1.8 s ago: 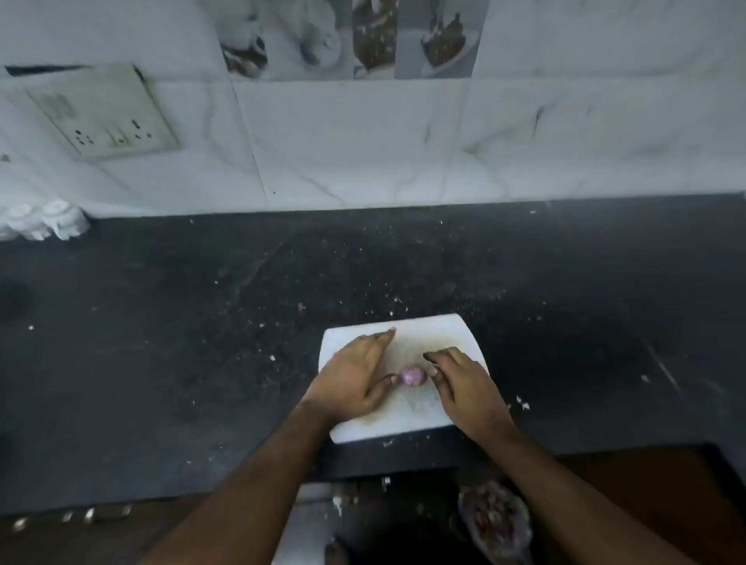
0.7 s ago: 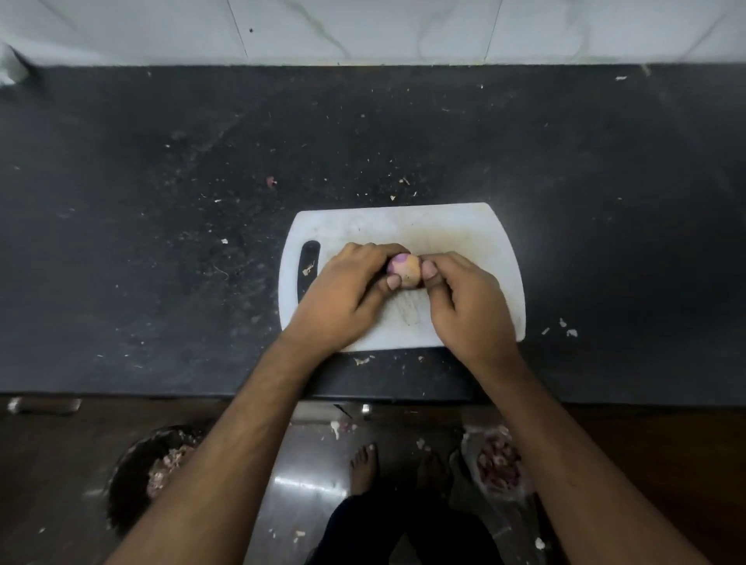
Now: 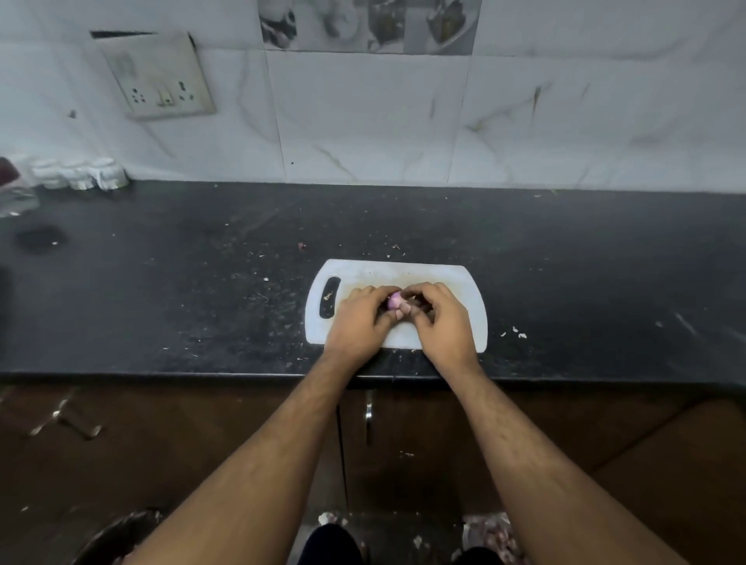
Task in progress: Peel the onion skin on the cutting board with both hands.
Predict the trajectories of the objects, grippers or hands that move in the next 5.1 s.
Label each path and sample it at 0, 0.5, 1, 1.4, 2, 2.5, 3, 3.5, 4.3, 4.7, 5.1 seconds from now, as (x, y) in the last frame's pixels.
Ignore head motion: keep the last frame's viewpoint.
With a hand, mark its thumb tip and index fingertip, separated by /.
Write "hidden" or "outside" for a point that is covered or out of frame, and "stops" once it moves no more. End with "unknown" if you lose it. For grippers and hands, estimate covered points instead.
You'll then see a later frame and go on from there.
left hand: (403, 306)/(398, 291) (407, 311)/(396, 300) (413, 317)/(390, 309) (416, 322)/(403, 287) (417, 333)/(403, 292) (411, 331)/(399, 303) (409, 329)/(390, 305) (398, 313)/(392, 292) (394, 310)/(396, 289) (398, 310)/(396, 294) (392, 308)/(395, 293)
right hand: (405, 306)/(402, 296) (408, 301)/(407, 301) (416, 307)/(407, 306) (420, 300)/(411, 303) (398, 307)/(398, 303) (410, 305)/(401, 303) (399, 305)/(394, 299) (411, 301)/(405, 296) (400, 306)/(400, 306) (410, 304)/(410, 307) (403, 304)/(403, 301)

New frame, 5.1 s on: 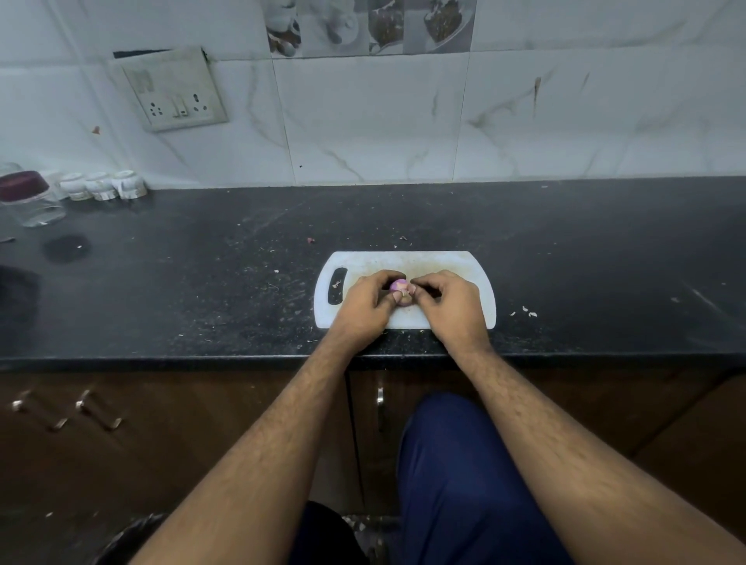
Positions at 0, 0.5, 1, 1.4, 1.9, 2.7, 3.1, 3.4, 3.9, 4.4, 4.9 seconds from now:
left hand: (399, 291)/(402, 277) (399, 294)/(402, 278) (398, 292)/(402, 279) (413, 308)/(409, 275) (405, 303)/(404, 282) (407, 299)/(396, 280) (408, 303)/(395, 283) (410, 306)/(392, 288) (409, 306)/(402, 284) (410, 311)/(398, 289) (410, 308)/(407, 285)
right hand: (410, 285)/(410, 283) (405, 289)/(417, 292) (410, 284)/(410, 279) (419, 285)/(415, 289) (412, 289)/(409, 292) (411, 284)/(412, 285) (416, 288)/(415, 292) (425, 293)/(424, 286) (411, 289)/(408, 286) (410, 292)/(408, 284) (423, 283)/(415, 287)

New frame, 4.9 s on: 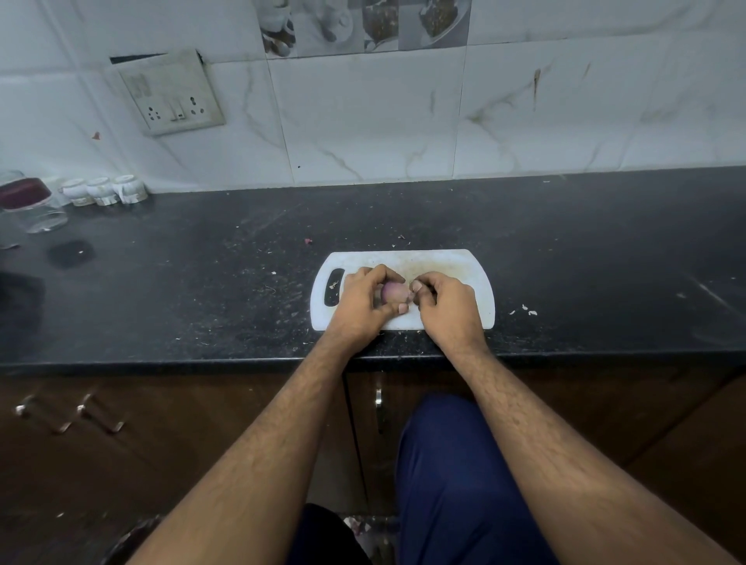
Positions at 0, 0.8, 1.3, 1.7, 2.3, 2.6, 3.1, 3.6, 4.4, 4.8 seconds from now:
left hand: (407, 308)/(403, 285) (400, 305)/(404, 283) (406, 303)/(400, 280) (405, 292)/(401, 285) (404, 292)/(403, 284) (402, 291)/(406, 282) (395, 292)/(405, 278) (397, 298)/(402, 279) (397, 290)/(396, 290) (404, 290)/(396, 295)
right hand: (420, 283)/(412, 287) (425, 283)/(423, 285) (414, 284)/(409, 282) (410, 284)/(407, 282) (405, 286)/(412, 288) (403, 288)/(414, 293) (417, 283)/(423, 286) (413, 282)/(411, 285) (409, 286)/(402, 282) (409, 287)/(407, 285)

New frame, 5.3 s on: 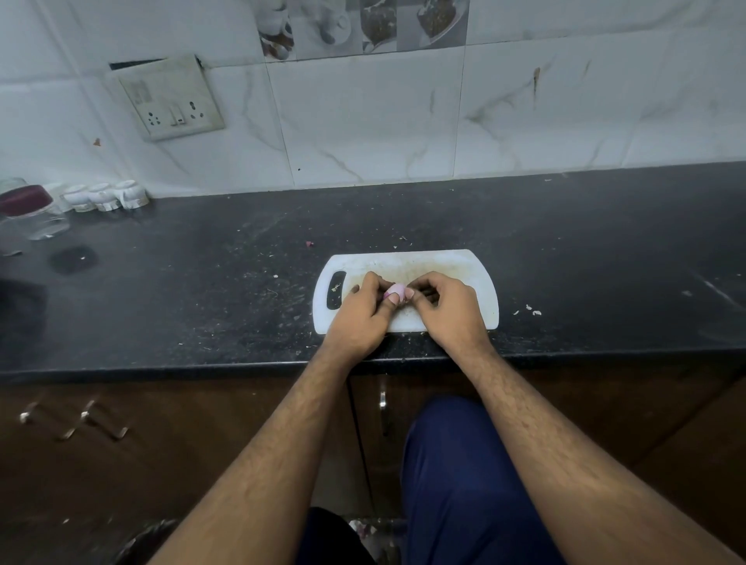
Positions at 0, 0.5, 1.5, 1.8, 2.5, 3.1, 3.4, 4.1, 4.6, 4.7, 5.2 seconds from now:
left hand: (401, 289)/(391, 295) (406, 289)/(393, 298) (403, 303)/(393, 298) (387, 290)/(388, 288) (397, 293)/(395, 291) (406, 310)/(400, 300) (405, 300)/(402, 291) (388, 306)/(394, 290) (395, 297)/(389, 294) stops
right hand: (409, 288)/(409, 289) (409, 291)/(410, 291) (427, 289)/(418, 273) (397, 292)/(396, 287) (398, 293)/(399, 285) (415, 289)/(420, 290) (430, 287)/(420, 272) (411, 290)/(406, 290) (407, 285)/(406, 281) (406, 288)/(400, 285) (400, 294)/(402, 307)

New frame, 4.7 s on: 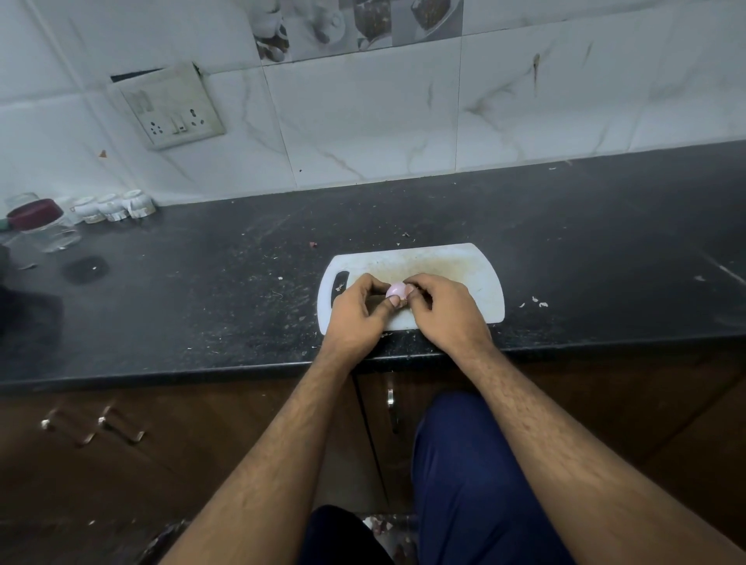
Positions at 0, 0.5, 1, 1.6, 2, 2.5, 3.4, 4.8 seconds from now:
left hand: (400, 293)/(392, 293) (398, 296)/(391, 295) (391, 297)/(398, 285) (392, 302)/(399, 293) (396, 303)/(398, 294) (411, 304)/(401, 300) (393, 304)/(384, 289) (400, 302)/(395, 302)
right hand: (409, 285)/(403, 282) (403, 291)/(406, 304) (415, 279)/(409, 277) (409, 291)/(408, 285) (409, 291)/(411, 287) (413, 292)/(414, 288) (426, 290)/(426, 284) (403, 297)/(408, 295)

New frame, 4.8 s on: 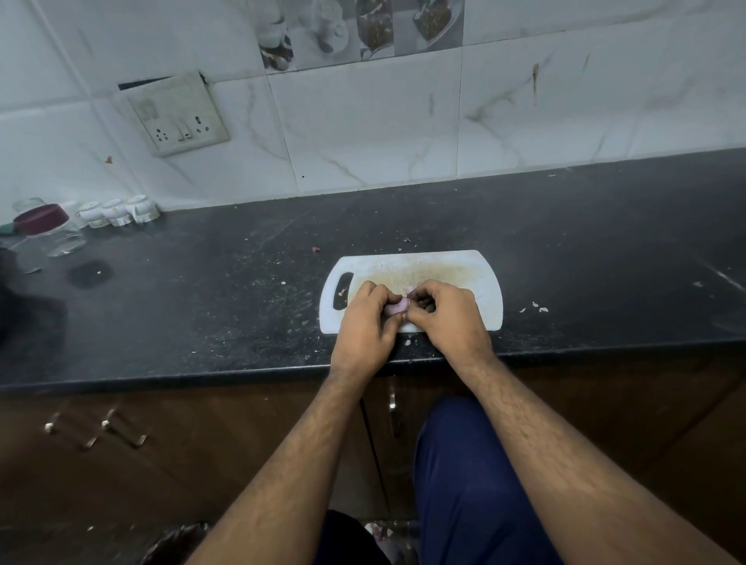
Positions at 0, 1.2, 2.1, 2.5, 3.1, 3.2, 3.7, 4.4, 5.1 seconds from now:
small red onion: (397, 306) (396, 304) (385, 300) (390, 306) (391, 310) (390, 310) (395, 308) (394, 309) (380, 295)
left hand: (402, 307)/(397, 306) (397, 305)/(386, 311) (381, 296)/(375, 295) (392, 307)/(391, 296) (398, 312)/(394, 301) (399, 310)/(393, 303) (399, 308)/(392, 293) (399, 322)/(386, 286) (377, 297)/(378, 280)
right hand: (405, 302)/(410, 299) (407, 295)/(400, 294) (426, 296)/(419, 288) (407, 297)/(399, 298) (405, 303)/(403, 300) (404, 306)/(403, 304) (405, 302)/(409, 303) (410, 292)/(420, 301) (434, 289)/(424, 274)

